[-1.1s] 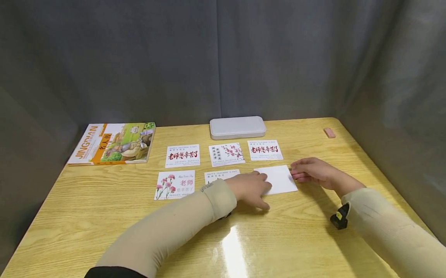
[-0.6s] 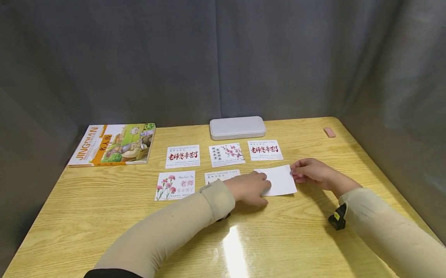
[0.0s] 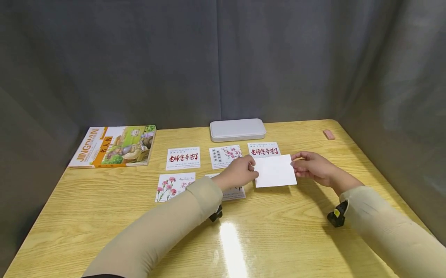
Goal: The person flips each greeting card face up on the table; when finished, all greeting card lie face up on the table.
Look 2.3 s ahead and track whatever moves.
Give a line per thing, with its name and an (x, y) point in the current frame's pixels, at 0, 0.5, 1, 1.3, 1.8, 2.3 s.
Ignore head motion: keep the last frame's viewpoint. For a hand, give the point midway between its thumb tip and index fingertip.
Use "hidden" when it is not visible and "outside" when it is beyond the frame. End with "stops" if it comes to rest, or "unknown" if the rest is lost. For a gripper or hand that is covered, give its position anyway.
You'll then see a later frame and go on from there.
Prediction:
white greeting card with red calligraphy: (274, 171) (272, 166) (267, 163) (268, 161) (266, 169) (265, 190)
left hand: (256, 168) (252, 163) (250, 160) (250, 159) (247, 154) (256, 166)
right hand: (287, 161) (287, 159) (287, 159) (286, 160) (279, 164) (270, 169)

